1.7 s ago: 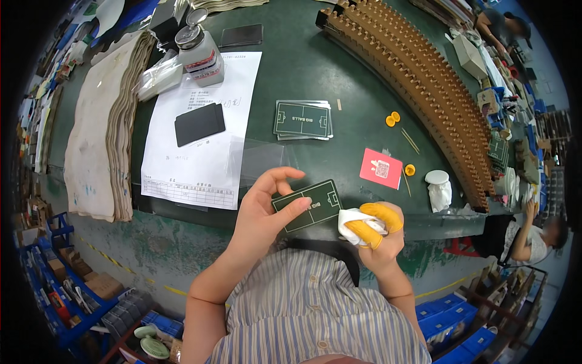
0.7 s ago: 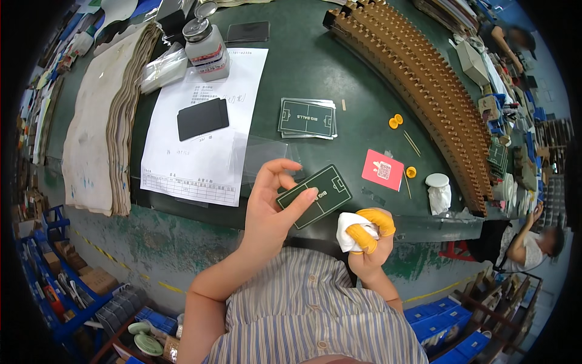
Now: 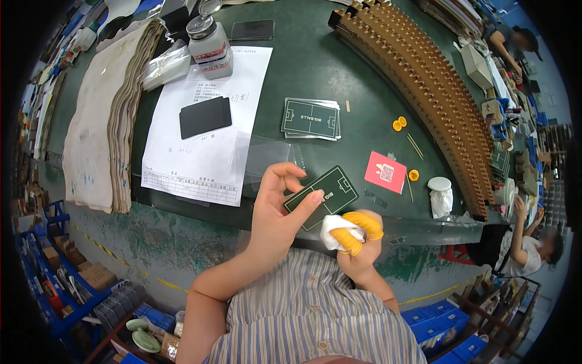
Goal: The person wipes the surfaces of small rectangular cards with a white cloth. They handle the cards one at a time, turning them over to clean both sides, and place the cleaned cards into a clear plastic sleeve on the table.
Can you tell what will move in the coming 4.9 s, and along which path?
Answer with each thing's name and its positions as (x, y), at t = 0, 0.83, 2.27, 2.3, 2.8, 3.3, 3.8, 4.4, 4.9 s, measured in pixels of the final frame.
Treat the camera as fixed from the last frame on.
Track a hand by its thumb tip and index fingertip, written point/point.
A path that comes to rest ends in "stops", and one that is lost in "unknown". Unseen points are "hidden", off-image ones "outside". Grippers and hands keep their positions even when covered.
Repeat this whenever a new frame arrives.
green soccer-field card: (321, 197) (318, 191) (339, 210) (339, 210) (336, 206) (315, 200) (255, 192) (205, 189) (206, 183)
white cloth: (338, 232) (360, 221) (365, 252) (365, 252) (362, 260) (380, 226) (346, 202) (246, 87) (264, 85)
left hand: (319, 196)/(303, 174) (315, 189)/(300, 174) (330, 209)/(323, 192) (331, 210)/(324, 192) (327, 205)/(318, 186) (307, 201)/(300, 184) (242, 193)/(241, 175) (193, 191)/(196, 177) (194, 185)/(196, 173)
right hand: (335, 238)/(328, 228) (364, 223)/(355, 204) (359, 253)/(356, 245) (358, 252)/(356, 245) (351, 258)/(357, 248) (381, 236)/(374, 208) (367, 173)/(336, 154) (281, 116)/(283, 108) (279, 83)/(286, 76)

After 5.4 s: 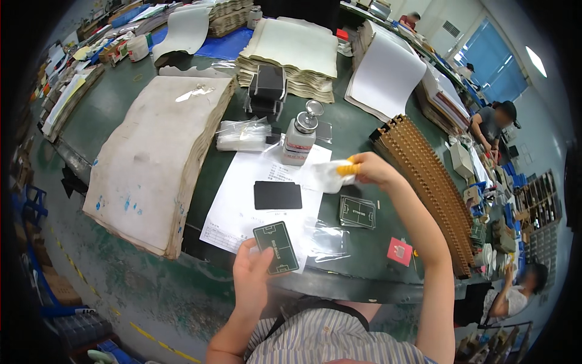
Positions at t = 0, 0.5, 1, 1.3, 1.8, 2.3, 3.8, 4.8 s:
green soccer-field card: (276, 248) (281, 243) (284, 245) (296, 246) (333, 254) (339, 256) (272, 242) (269, 243)
white cloth: (329, 176) (335, 142) (315, 121) (324, 120) (361, 271) (372, 279) (352, 251) (361, 267)
left hand: (268, 249)/(265, 239) (272, 245)/(267, 233) (279, 245)/(270, 234) (289, 247)/(279, 234) (325, 256)/(315, 240) (333, 258)/(321, 241) (265, 246)/(252, 231) (261, 245)/(249, 231)
right hand: (345, 168)/(344, 169) (336, 127)/(338, 118) (335, 127)/(317, 117) (338, 129)/(322, 118) (360, 283)/(358, 275) (366, 292)/(366, 284) (283, 159)/(299, 127) (374, 235)/(363, 232)

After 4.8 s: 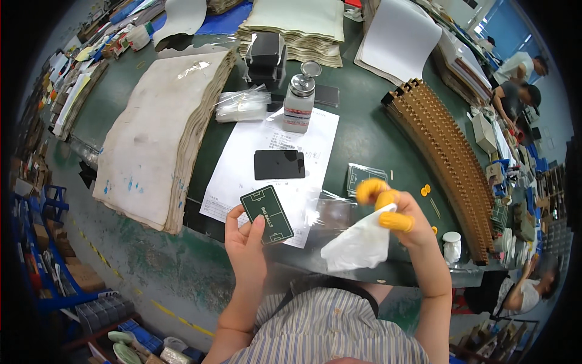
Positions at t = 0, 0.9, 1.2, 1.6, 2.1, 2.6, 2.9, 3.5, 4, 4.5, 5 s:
green soccer-field card: (267, 216) (247, 198) (245, 198) (243, 196) (238, 190) (239, 164) (241, 150) (232, 182) (236, 184) (236, 180) (235, 171)
white cloth: (361, 245) (291, 164) (296, 166) (299, 166) (306, 170) (312, 158) (301, 161) (299, 213) (289, 200) (312, 187) (317, 160)
black rectangular card: (278, 165) (278, 165) (278, 165) (278, 165) (278, 165) (278, 167) (275, 170) (275, 196) stops
left hand: (258, 218)/(247, 204) (237, 202)/(227, 190) (237, 202)/(228, 191) (234, 199)/(226, 189) (228, 194)/(226, 181) (228, 164)/(233, 156) (231, 149)/(234, 143) (221, 181)/(223, 173) (226, 184)/(230, 175) (226, 182)/(230, 171) (223, 172)/(229, 158)
right hand: (377, 208)/(366, 205) (314, 175)/(292, 159) (308, 183)/(298, 157) (305, 186)/(304, 158) (315, 189)/(315, 169) (305, 173)/(311, 148) (300, 180)/(302, 149) (313, 221)/(300, 202) (310, 210)/(296, 193) (322, 197)/(312, 174) (312, 180)/(318, 143)

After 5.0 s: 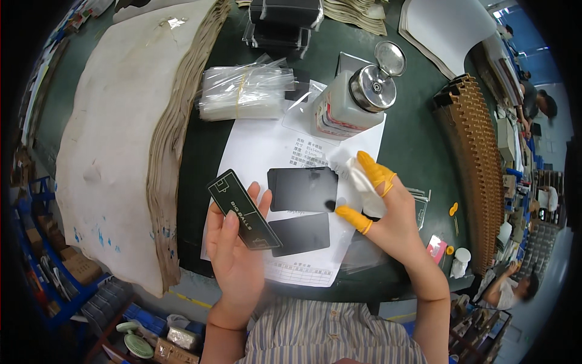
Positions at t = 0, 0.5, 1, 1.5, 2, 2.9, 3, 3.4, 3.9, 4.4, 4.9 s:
green soccer-field card: (244, 211) (251, 202) (250, 206) (249, 211) (333, 254) (410, 288) (410, 287) (407, 284) (405, 284) (405, 282) (404, 299)
white cloth: (358, 184) (351, 187) (346, 200) (361, 208) (395, 264) (422, 292) (420, 292) (415, 297) (415, 295) (413, 292) (411, 289)
left hand: (226, 215)/(232, 188) (234, 207)/(239, 176) (236, 209)/(239, 179) (237, 216)/(237, 194) (323, 255)/(311, 234) (399, 289)/(401, 267) (398, 289)/(399, 266) (390, 285)/(398, 264) (387, 287)/(396, 264) (399, 294)/(397, 266) (394, 307)/(403, 308)
right hand: (347, 208)/(362, 158) (341, 209)/(346, 160) (342, 212)/(337, 182) (350, 217)/(354, 189) (403, 263)/(386, 243) (436, 290)/(427, 276) (435, 290)/(426, 276) (423, 298)/(422, 282) (418, 297)/(421, 284) (407, 297)/(423, 286) (413, 302)/(438, 283)

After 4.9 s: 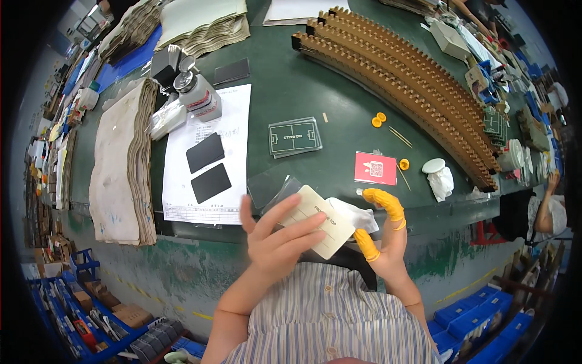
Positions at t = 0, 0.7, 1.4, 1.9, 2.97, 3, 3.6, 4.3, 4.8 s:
green soccer-field card: (316, 221) (328, 207) (366, 206) (410, 206) (478, 119) (479, 118) hidden hidden hidden
green soccer-field card: hidden hidden hidden hidden (280, 134) (280, 133) (297, 146) (333, 219) (331, 223)
left hand: (310, 233)/(319, 232) (330, 215)/(323, 203) (370, 215)/(363, 193) (403, 197)/(404, 188) (274, 142)/(267, 126) (274, 142)/(268, 126) (291, 157)/(282, 141) (307, 232)/(311, 214) (305, 235)/(307, 213)
right hand: (353, 231)/(374, 197) (373, 226)/(395, 196) (392, 224)/(431, 188) (417, 211)/(466, 184) (489, 115)/(497, 103) (489, 114)/(496, 103) (417, 182)/(445, 146) (342, 211)/(361, 163) (337, 215)/(351, 169)

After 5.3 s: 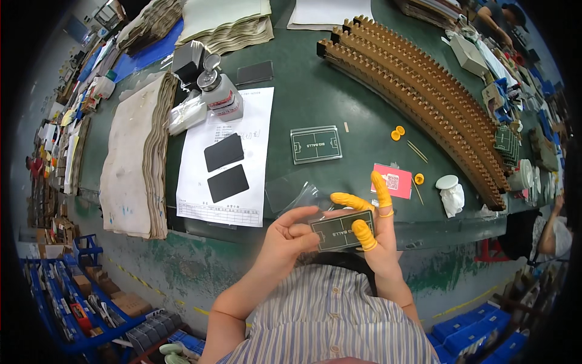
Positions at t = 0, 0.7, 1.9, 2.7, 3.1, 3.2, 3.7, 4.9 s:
green soccer-field card: (342, 231) (334, 225) (346, 233) (368, 223) (366, 234) (364, 236) (358, 232) (329, 229)
left hand: (316, 237)/(314, 209) (316, 237)/(310, 210) (320, 247)/(325, 217) (324, 226)/(315, 194) (350, 238)/(357, 230) (348, 236)/(356, 229) (340, 233)/(351, 225) (332, 236)/(329, 230)
right hand: (355, 222)/(373, 175) (352, 223)/(380, 181) (355, 232)/(387, 192) (395, 226)/(414, 193) (386, 244)/(421, 216) (389, 242)/(417, 222) (395, 244)/(406, 228) (385, 194)/(389, 181)

